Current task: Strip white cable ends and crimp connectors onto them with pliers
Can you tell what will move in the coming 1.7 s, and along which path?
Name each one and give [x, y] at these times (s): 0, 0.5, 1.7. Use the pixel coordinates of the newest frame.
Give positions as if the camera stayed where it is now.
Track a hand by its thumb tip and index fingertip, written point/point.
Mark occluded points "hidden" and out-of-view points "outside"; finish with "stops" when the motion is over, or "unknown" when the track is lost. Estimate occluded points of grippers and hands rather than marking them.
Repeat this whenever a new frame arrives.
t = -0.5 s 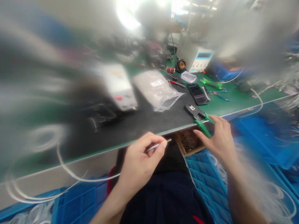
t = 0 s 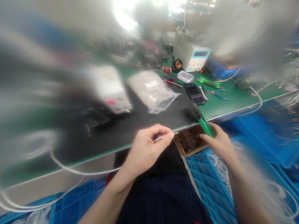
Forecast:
white coiled cable: [59, 164] [71, 159] [70, 158]
green-handled crimping pliers: [202, 121] [192, 132] [189, 133]
left hand: [172, 134]/[173, 138] [183, 137]/[184, 142] [183, 138]/[185, 142]
right hand: [201, 134]/[204, 125] [188, 161]/[183, 147] [184, 157]/[186, 154]

